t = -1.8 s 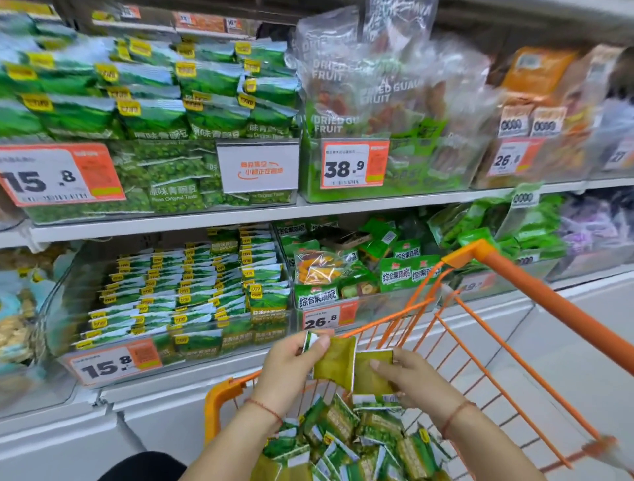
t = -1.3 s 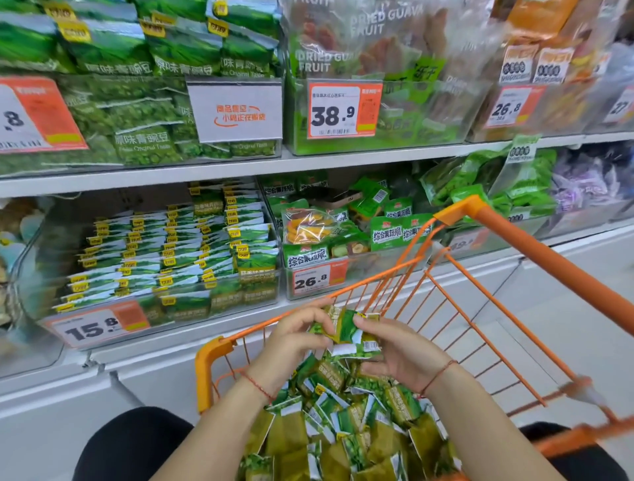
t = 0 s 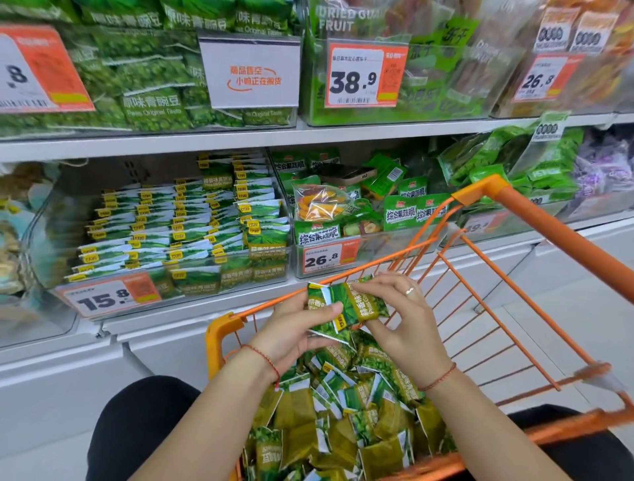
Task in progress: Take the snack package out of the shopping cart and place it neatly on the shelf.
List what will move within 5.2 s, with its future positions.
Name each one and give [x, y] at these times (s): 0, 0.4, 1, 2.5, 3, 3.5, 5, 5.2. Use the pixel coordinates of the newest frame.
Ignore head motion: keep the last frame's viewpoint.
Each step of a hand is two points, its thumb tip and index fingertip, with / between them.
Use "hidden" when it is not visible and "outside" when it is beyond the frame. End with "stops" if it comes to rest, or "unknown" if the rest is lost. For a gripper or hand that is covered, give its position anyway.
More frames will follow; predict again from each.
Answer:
green pea snack packet: [328, 312] [333, 304] [288, 266] [222, 189] stops
green pea snack packet: hidden hidden hidden hidden hidden hidden [338, 335] [323, 303]
green pea snack packet: hidden hidden hidden hidden hidden hidden [365, 308] [379, 299]
left hand: [344, 305]/[341, 292] [310, 266]/[333, 276] [289, 250]/[291, 256] [226, 189]/[196, 183] [228, 202]/[238, 188] [301, 402]/[300, 381] [348, 328]/[341, 306] [325, 305]/[322, 288]
right hand: [365, 317]/[350, 287] [352, 314]/[341, 289] [294, 270]/[306, 239] [262, 208]/[265, 196] [312, 225]/[300, 215] [377, 372]/[370, 356] [378, 318]/[376, 280] [388, 310]/[385, 280]

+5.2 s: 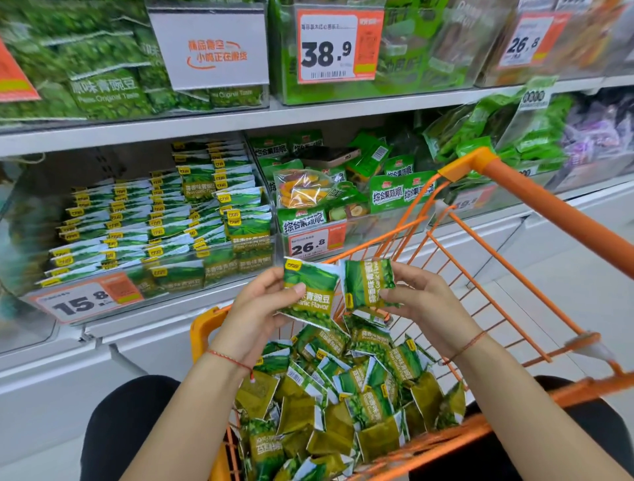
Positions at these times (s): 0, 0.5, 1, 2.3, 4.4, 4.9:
green pea snack packet: [309, 292] [328, 296] [331, 303] [196, 190] stops
green pea snack packet: [369, 284] [366, 286] [353, 283] hidden hidden hidden
left hand: [311, 294]/[308, 276] [323, 303]/[324, 290] [321, 297]/[326, 288] [201, 188]/[171, 181] [289, 423]/[280, 430] [317, 384]/[322, 335]
right hand: [378, 294]/[374, 264] [353, 318]/[348, 288] [335, 347]/[323, 301] [242, 216]/[260, 189] [386, 453]/[380, 421] [359, 353]/[354, 353]

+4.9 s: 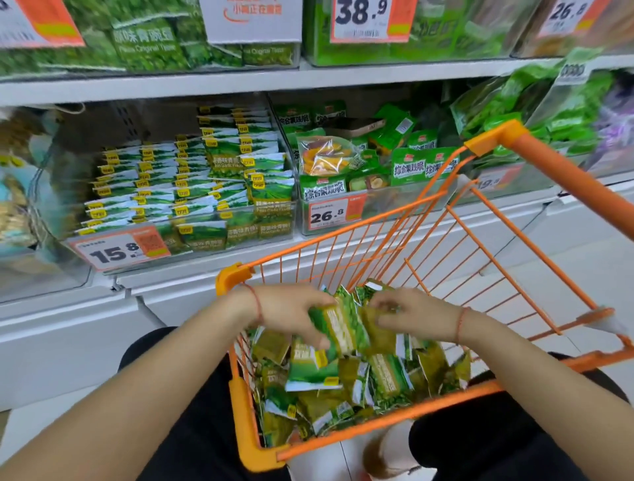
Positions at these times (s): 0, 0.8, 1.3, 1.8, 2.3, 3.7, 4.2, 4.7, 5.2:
bunch of green pea snack packets: [337, 327] [343, 277] [342, 284] [344, 326] [372, 285] [355, 287] [314, 232] [199, 167] [222, 175]
left hand: [331, 339]/[336, 298] [342, 271]/[348, 264] [340, 277]/[341, 277] [350, 314]/[338, 314] [341, 281]/[340, 271] [363, 290]/[349, 262] [317, 212]/[283, 201] [212, 155]/[187, 159] [230, 170]/[202, 158]
right hand: [371, 318]/[367, 317] [354, 283]/[350, 232] [369, 287]/[371, 252] [351, 323]/[354, 321] [384, 260]/[395, 268] [358, 261]/[361, 257] [327, 210]/[332, 203] [251, 161]/[264, 134] [265, 177]/[284, 156]

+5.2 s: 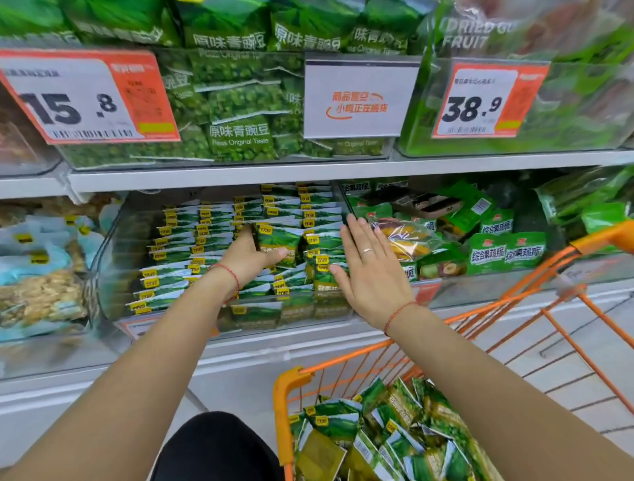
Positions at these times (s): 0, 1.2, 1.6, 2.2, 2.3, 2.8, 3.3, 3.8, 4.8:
bunch of green pea snack packets: [278, 243] [287, 248] [292, 259] [292, 259] [292, 259] [292, 259] [292, 259] [292, 259] hidden
green pea snack packet: hidden hidden hidden hidden [421, 453] [435, 404] [450, 422] [471, 440] [275, 278]
green pea snack packet: hidden hidden hidden hidden hidden [487, 408] [466, 402] [487, 423] hidden
left hand: [290, 243]/[260, 224] [299, 246]/[244, 210] [406, 444]/[404, 413] [398, 438]/[379, 432] [405, 405]/[405, 415] [416, 344]/[420, 359] [441, 412]/[433, 383] [460, 409]/[466, 386] [288, 276]/[265, 252]
right hand: [330, 258]/[348, 232] [343, 260]/[347, 222] [421, 436]/[417, 408] outside outside [507, 412]/[462, 395] [458, 388]/[449, 387] [457, 422]/[438, 390] [320, 294]/[330, 246]

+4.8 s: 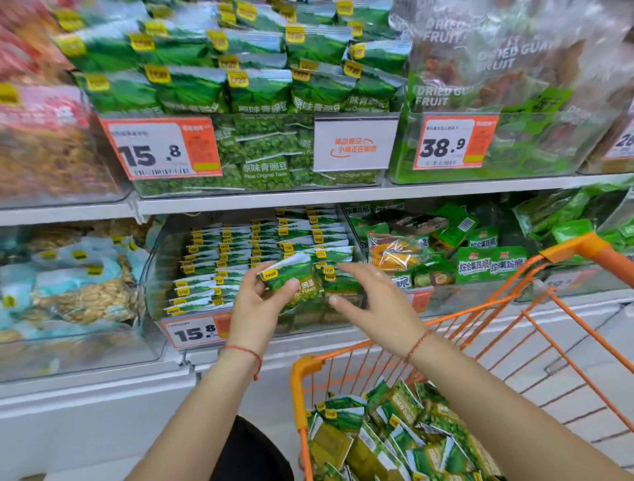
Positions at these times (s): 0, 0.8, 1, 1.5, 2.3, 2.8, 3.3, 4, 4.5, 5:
green pea snack packet: [291, 279] [302, 275] [301, 277] [310, 287] [310, 287] [310, 287] hidden hidden hidden hidden
green pea snack packet: hidden hidden hidden [388, 404] [377, 367] [297, 302] [271, 272] [299, 283] [297, 290] [306, 290]
left hand: [301, 280]/[282, 261] [310, 271]/[284, 287] [308, 274]/[278, 276] [378, 396]/[383, 389] [406, 392]/[368, 327] [302, 314]/[286, 312] [277, 281]/[272, 271] [298, 276]/[281, 264] [302, 282]/[281, 272] [309, 288]/[274, 270]
right hand: [327, 294]/[334, 256] [332, 300]/[348, 249] [334, 302]/[347, 250] [391, 422]/[385, 412] [361, 362]/[382, 376] [324, 284]/[324, 277] [296, 287]/[305, 273] [301, 264]/[301, 264] [308, 274]/[302, 274] [321, 271]/[310, 264]

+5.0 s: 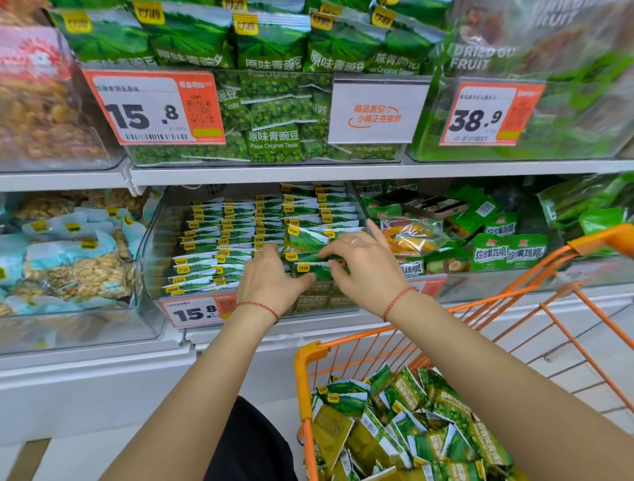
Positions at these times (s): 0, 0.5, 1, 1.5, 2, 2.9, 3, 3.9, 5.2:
green pea snack packets: hidden hidden hidden hidden hidden hidden hidden [421, 382] [417, 370]
green pea snack packet: hidden hidden hidden hidden hidden outside outside [467, 382] [500, 346]
left hand: [316, 271]/[279, 251] [324, 261]/[290, 255] [338, 246]/[314, 204] [373, 266]/[364, 250] [370, 429]/[367, 428] [369, 438]/[382, 433] [403, 449]/[390, 427] [432, 392]/[457, 330] [410, 337]/[417, 343]
right hand: [330, 254]/[318, 246] [360, 263]/[347, 260] [362, 265]/[349, 264] [412, 313]/[397, 313] [462, 429]/[460, 411] outside/[512, 476] outside/[511, 470] [472, 371]/[454, 379] [510, 350]/[503, 349]

